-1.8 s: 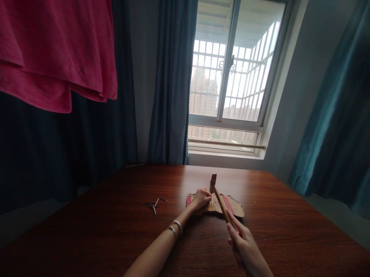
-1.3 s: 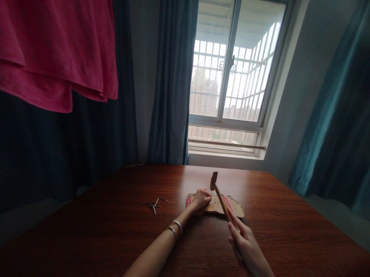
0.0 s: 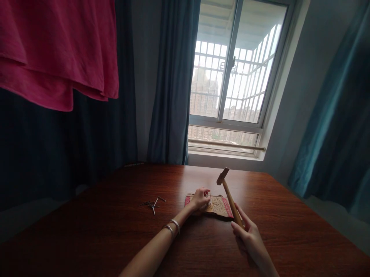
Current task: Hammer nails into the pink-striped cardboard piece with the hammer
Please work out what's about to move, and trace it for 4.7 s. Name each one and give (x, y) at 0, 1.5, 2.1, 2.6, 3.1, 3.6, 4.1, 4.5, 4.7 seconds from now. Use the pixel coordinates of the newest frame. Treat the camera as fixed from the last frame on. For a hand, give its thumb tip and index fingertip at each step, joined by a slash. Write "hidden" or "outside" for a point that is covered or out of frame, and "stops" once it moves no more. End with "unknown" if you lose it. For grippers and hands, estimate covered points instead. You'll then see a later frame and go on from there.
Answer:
pink-striped cardboard piece: (214, 205) (208, 200) (208, 200) stops
metal nail: (210, 198) (204, 194) stops
metal nail: hidden hidden hidden hidden hidden hidden (159, 201) (172, 188) (187, 184)
left hand: (208, 198)/(211, 193) (199, 212)/(200, 193) (198, 213)/(200, 192) (195, 193)/(196, 182) (155, 199)/(153, 201) (156, 204)/(156, 201) (157, 203)/(157, 198) (173, 188)/(172, 190) (187, 185)/(186, 186)

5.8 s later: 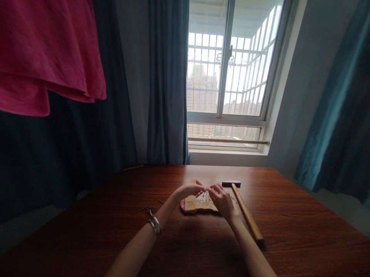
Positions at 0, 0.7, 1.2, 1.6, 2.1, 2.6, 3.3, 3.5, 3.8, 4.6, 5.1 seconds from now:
metal nail: (206, 189) (218, 186) (214, 188) (210, 189) (209, 191) stops
left hand: (206, 191)/(203, 194) (201, 182)/(202, 184) (200, 189)/(203, 189) (201, 191)/(204, 190) (201, 192)/(203, 190) (202, 191)/(204, 190) (202, 191)/(204, 190) (202, 191)/(204, 190) (201, 191)/(204, 189) (209, 193)/(209, 189) (209, 191)/(209, 190)
right hand: (211, 193)/(205, 189) (216, 188)/(214, 190) (214, 191)/(212, 190) (211, 190)/(208, 191) (210, 191)/(207, 194) stops

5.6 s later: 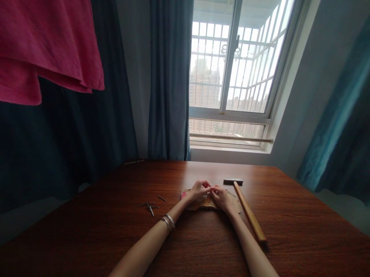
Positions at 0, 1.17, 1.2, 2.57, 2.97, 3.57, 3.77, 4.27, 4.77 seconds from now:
wooden-handled hammer: (246, 205) (246, 205) (246, 205) (246, 205) (244, 204) (246, 196) (246, 193) (230, 198) (228, 199)
right hand: (212, 190)/(208, 192) (211, 190)/(208, 192) (211, 190)/(208, 192) (255, 204)/(258, 205) (249, 220)/(253, 222) unknown

